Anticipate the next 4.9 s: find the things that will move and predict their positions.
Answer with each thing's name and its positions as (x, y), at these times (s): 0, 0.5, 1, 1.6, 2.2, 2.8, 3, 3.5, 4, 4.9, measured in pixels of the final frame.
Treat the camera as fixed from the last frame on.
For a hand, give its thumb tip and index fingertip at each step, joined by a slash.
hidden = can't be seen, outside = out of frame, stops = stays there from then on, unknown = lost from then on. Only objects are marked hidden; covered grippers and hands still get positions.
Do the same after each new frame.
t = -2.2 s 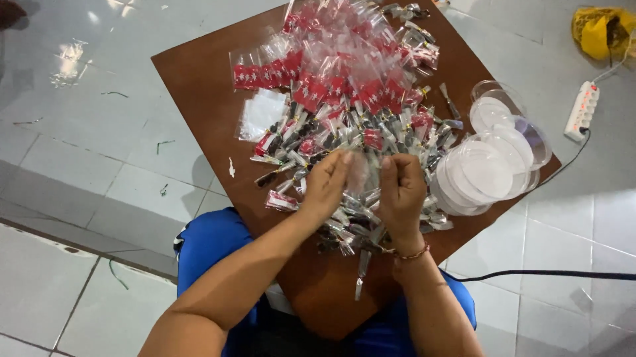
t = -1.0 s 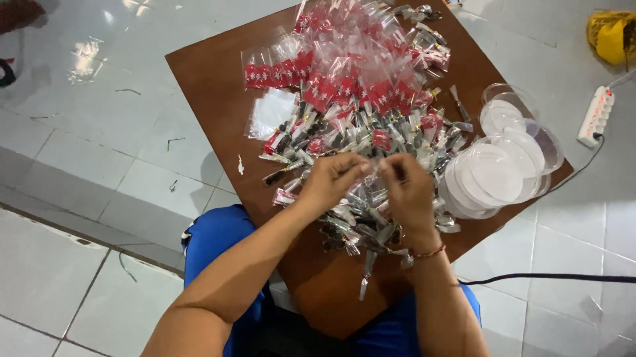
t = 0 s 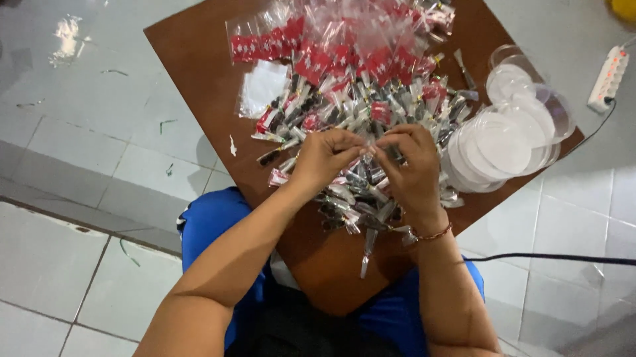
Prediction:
small clear plastic bag: (369, 159) (331, 94) (322, 93) (332, 94) (342, 96) (329, 91) (317, 87) (304, 86) (307, 87) (311, 88)
left hand: (363, 149)/(366, 138) (326, 108)/(323, 100) (319, 109)/(316, 98) (318, 104)/(315, 95) (327, 104)/(325, 99) (317, 101)/(313, 94) (302, 96)/(300, 88) (291, 94)/(291, 86) (295, 94)/(293, 87) (300, 99)/(299, 89)
right hand: (370, 143)/(378, 141) (351, 179)/(359, 177) (347, 211)/(354, 220) (362, 167)/(357, 153) (400, 213)/(415, 206) (332, 170)/(345, 132) (315, 168)/(320, 134) (347, 156)/(352, 152) (331, 154)/(350, 146) (326, 150)/(326, 150)

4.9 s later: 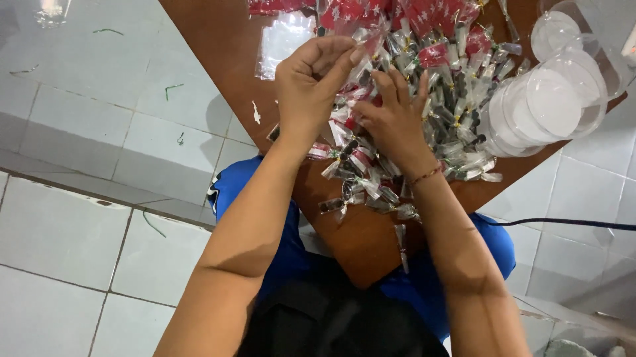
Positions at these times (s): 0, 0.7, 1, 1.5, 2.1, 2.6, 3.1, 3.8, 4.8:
small clear plastic bag: (369, 44) (367, 44) (365, 44) (361, 47) (364, 50) (418, 96) (427, 114) (418, 119) (417, 113)
red and white label packet: hidden hidden hidden hidden (357, 125) (471, 80) (456, 92) (432, 112) (416, 120)
left hand: (357, 57)/(353, 44) (356, 54)/(353, 44) (354, 54)/(352, 43) (352, 59)/(352, 45) (359, 63)/(360, 47) (410, 95)/(408, 82) (417, 111)/(418, 98) (404, 117)/(411, 107) (410, 113)/(413, 103)
right hand: (359, 115)/(361, 115) (438, 78)/(439, 83) (423, 75)/(422, 59) (354, 101)/(352, 92) (374, 131)/(372, 131) (490, 80)/(495, 81) (474, 89)/(479, 89) (442, 114)/(445, 104) (419, 130)/(427, 118)

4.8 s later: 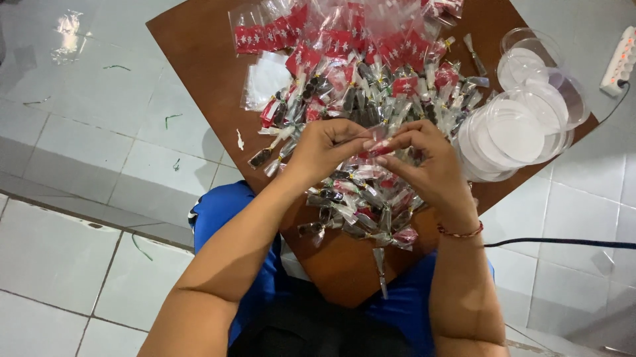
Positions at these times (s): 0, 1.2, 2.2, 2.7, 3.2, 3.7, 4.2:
small clear plastic bag: (376, 142) (372, 135) (371, 117) (384, 128) (379, 135) (382, 146) (376, 150)
red and white label packet: (376, 148) (373, 145) (357, 124) (370, 134) (370, 137) hidden hidden
red label packet in clear wrap: hidden hidden hidden (423, 116) (399, 123) (382, 140) (376, 151)
left hand: (369, 141)/(372, 133) (378, 152)/(377, 139) (354, 123)/(353, 111) (370, 134)/(368, 121) (369, 137)/(368, 121) (375, 155)/(377, 139) (377, 166)/(384, 152)
right hand: (379, 157)/(386, 147) (387, 149)/(374, 152) (358, 149)/(358, 149) (434, 119)/(442, 113) (414, 127)/(421, 115) (396, 144)/(416, 136) (384, 161)/(391, 145)

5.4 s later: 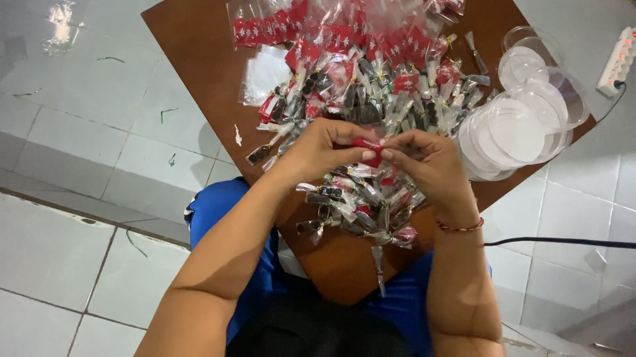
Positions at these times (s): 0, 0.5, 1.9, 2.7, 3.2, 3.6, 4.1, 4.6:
small clear plastic bag: (370, 148) (338, 97) (353, 106) (366, 122) (382, 140) stops
red label packet in clear wrap: (369, 150) (339, 104) (350, 110) (359, 123) (372, 143) hidden hidden hidden
red label packet in clear wrap: hidden hidden (430, 104) (406, 116) (395, 128) (385, 134) (382, 137) (377, 141)
left hand: (375, 157)/(382, 139) (345, 103)/(340, 88) (353, 109)/(349, 97) (360, 121)/(358, 110) (375, 145)/(375, 130) (380, 149)/(384, 131) (382, 148)/(384, 137) (390, 161)/(394, 149)
right hand: (381, 154)/(383, 146) (348, 151)/(342, 148) (430, 116)/(448, 97) (413, 120)/(420, 113) (405, 131)/(424, 116) (394, 137)/(401, 126) (395, 146)/(398, 132) (388, 152)/(394, 142)

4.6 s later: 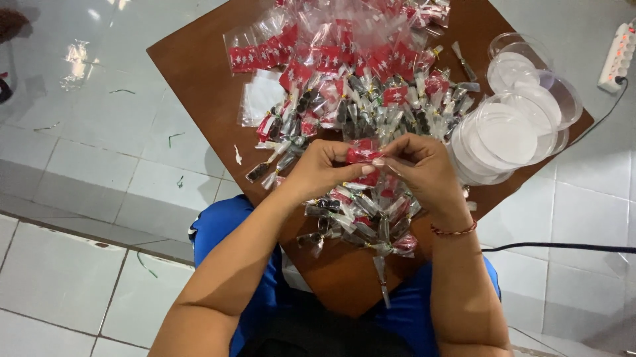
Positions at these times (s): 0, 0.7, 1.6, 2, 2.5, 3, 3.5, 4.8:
small clear plastic bag: (364, 156) (352, 137) (357, 135) (247, 47) (244, 55) stops
red label packet in clear wrap: (364, 154) (347, 135) (356, 139) (254, 55) (247, 62) hidden hidden hidden
left hand: (376, 172)/(380, 160) (356, 136)/(348, 125) (342, 142)/(342, 133) (241, 58)/(243, 51) (251, 72)/(242, 59) (319, 119)/(317, 73) (329, 102)/(336, 89) (324, 95)/(337, 81)
right hand: (375, 163)/(380, 153) (408, 126)/(389, 119) (398, 137)/(395, 130) (399, 144)/(396, 133) (409, 142)/(404, 135) (356, 168)/(365, 131) (386, 142)/(401, 113) (344, 140)/(339, 126)

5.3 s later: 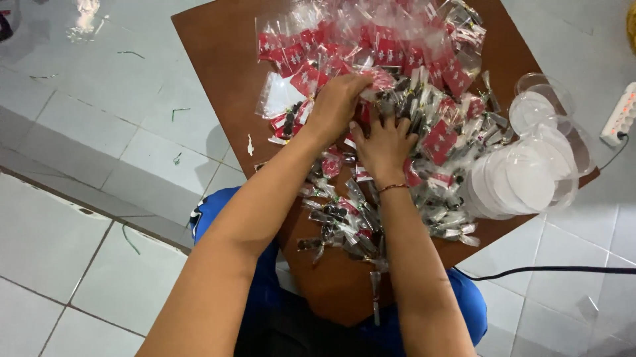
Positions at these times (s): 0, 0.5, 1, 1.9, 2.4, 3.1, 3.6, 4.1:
small clear plastic bag: hidden hidden hidden hidden (278, 94) (347, 81) (393, 144) (391, 163)
left hand: (357, 94)/(378, 85) (361, 108)/(376, 96) (355, 118)/(371, 97) (323, 64)/(322, 65) (280, 92)/(270, 90) (353, 73)/(348, 85) (400, 143)/(398, 162) (389, 150)/(393, 178)
right hand: (351, 126)/(372, 109) (362, 175)/(356, 155) (363, 148)/(364, 140) (358, 180)/(357, 163) (368, 176)/(368, 160) (387, 159)/(405, 126) (400, 149)/(394, 151) (392, 160)/(391, 159)

